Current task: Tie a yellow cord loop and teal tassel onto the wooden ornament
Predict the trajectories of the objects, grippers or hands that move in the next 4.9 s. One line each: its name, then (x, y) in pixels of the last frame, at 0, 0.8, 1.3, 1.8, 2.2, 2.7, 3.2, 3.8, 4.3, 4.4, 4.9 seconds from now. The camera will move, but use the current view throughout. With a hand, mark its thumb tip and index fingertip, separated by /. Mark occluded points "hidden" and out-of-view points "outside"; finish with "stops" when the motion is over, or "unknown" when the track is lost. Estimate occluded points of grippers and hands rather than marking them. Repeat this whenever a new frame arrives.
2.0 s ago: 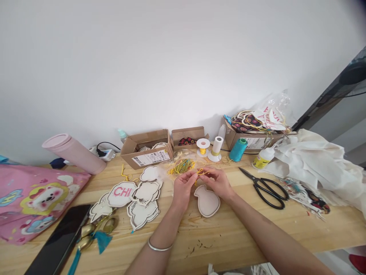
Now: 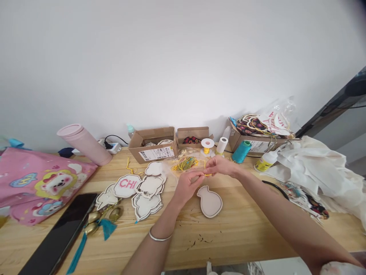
left hand: (204, 177)/(209, 177) (199, 172)/(201, 171) (199, 172)/(201, 172) (202, 174)/(204, 173) (201, 174)/(203, 173) (200, 174)/(202, 173) (200, 175)/(203, 175) (198, 170)/(199, 170) (200, 173)/(202, 172) (200, 173)/(202, 173) (203, 175)/(206, 174)

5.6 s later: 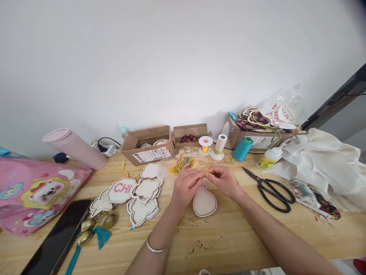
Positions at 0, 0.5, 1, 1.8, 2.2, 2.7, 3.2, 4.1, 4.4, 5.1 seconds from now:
vase-shaped wooden ornament: (204, 201) (204, 202) (203, 205) (204, 205) (204, 205) (203, 206) (203, 206) (204, 207) (205, 209) (196, 202)
yellow cord loop: (205, 173) (201, 172) (199, 174) (201, 175) (203, 178) (203, 174) (198, 175) (201, 176) (208, 181) (197, 172)
left hand: (201, 179)/(205, 178) (198, 174)/(199, 173) (198, 174)/(198, 173) (200, 176)/(202, 175) (201, 180)/(205, 181) (199, 176)/(201, 176) (198, 175)/(199, 175) (201, 179)/(204, 179) (204, 181)/(207, 181) (195, 173)/(195, 171)
right hand: (204, 173)/(208, 181) (203, 174)/(200, 178) (201, 177)/(200, 179) (203, 173)/(200, 175) (202, 175)/(204, 179) (201, 177)/(203, 180) (202, 176)/(198, 178) (200, 173)/(199, 175) (204, 177)/(207, 181) (199, 175)/(198, 171)

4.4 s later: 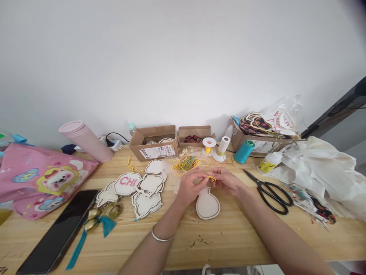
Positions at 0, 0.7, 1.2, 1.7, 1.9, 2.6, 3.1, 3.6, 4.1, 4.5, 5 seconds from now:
vase-shaped wooden ornament: (208, 204) (198, 198) (200, 202) stops
yellow cord loop: (211, 179) (201, 169) (204, 173) (207, 173) (208, 178) (202, 173) (201, 174) (207, 176) (204, 172) (201, 173) (210, 179)
left hand: (207, 178)/(210, 179) (199, 170)/(199, 169) (203, 175)/(204, 174) (205, 178)/(207, 178) (206, 181)/(208, 180) (202, 172)/(202, 172) (201, 176)/(204, 175) (204, 176)/(205, 176) (201, 172)/(201, 171) (200, 174)/(202, 173) (205, 178)/(208, 179)
right hand: (208, 174)/(210, 179) (203, 173)/(201, 169) (208, 171)/(205, 171) (207, 172)/(206, 173) (209, 174)/(208, 176) (204, 174)/(200, 174) (204, 174)/(200, 174) (206, 172)/(205, 175) (204, 173)/(200, 175) (204, 173)/(201, 175) (206, 175)/(207, 179)

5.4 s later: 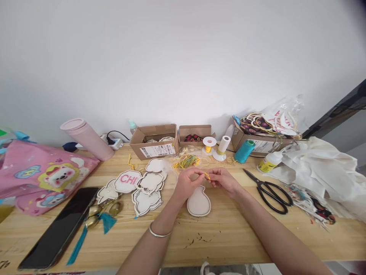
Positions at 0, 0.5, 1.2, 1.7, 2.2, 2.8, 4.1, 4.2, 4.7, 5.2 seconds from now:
right hand: (206, 176)/(207, 178) (205, 176)/(206, 179) (205, 171)/(204, 172) (205, 172)/(201, 173) (205, 172)/(204, 174) (206, 172)/(202, 172) (211, 178)/(210, 178) (211, 178)/(210, 178) (206, 173)/(204, 175) (209, 174)/(207, 176)

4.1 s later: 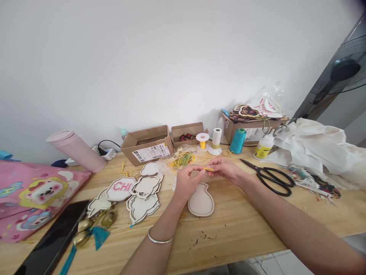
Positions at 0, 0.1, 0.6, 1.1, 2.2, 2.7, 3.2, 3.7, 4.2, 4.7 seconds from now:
vase-shaped wooden ornament: (201, 201) (201, 201) (200, 200) (201, 201) (201, 202) (201, 202) (201, 201) (201, 202) (202, 206) (203, 209)
yellow cord loop: (207, 169) (209, 168) (197, 169) (201, 169) (206, 171) (212, 174) (210, 171) (204, 167) (200, 173) (203, 175)
left hand: (204, 170)/(205, 169) (204, 170)/(205, 168) (200, 165)/(198, 164) (203, 168)/(204, 166) (205, 173)/(209, 174) (207, 173)/(211, 173) (205, 172)/(209, 173) (202, 169)/(203, 168) (202, 166)/(203, 169) (205, 170)/(207, 170)
right hand: (207, 169)/(206, 170) (206, 169)/(206, 170) (201, 165)/(199, 169) (204, 166)/(202, 169) (205, 169)/(208, 173) (210, 171)/(215, 173) (208, 170)/(212, 170) (203, 167)/(205, 170) (204, 167)/(202, 170) (204, 167)/(205, 170)

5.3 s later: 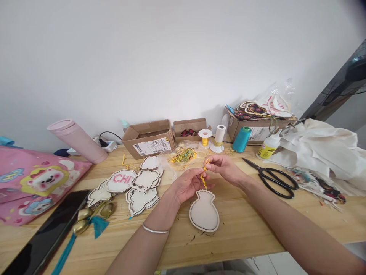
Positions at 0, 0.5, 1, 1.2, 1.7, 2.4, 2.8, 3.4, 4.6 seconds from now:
vase-shaped wooden ornament: (204, 212) (202, 203) (201, 203) (201, 202) (203, 204) (202, 199) (202, 200) (201, 197) (200, 196)
yellow cord loop: (204, 176) (200, 171) (198, 173) (198, 174) (203, 170) (201, 172) (202, 174) (203, 161) (203, 162)
left hand: (205, 169)/(204, 172) (202, 164)/(202, 166) (201, 164)/(201, 167) (202, 166)/(203, 168) (205, 167)/(206, 170) (205, 166)/(205, 167) (207, 168)/(207, 171) (202, 164)/(202, 163) (201, 165)/(204, 164)

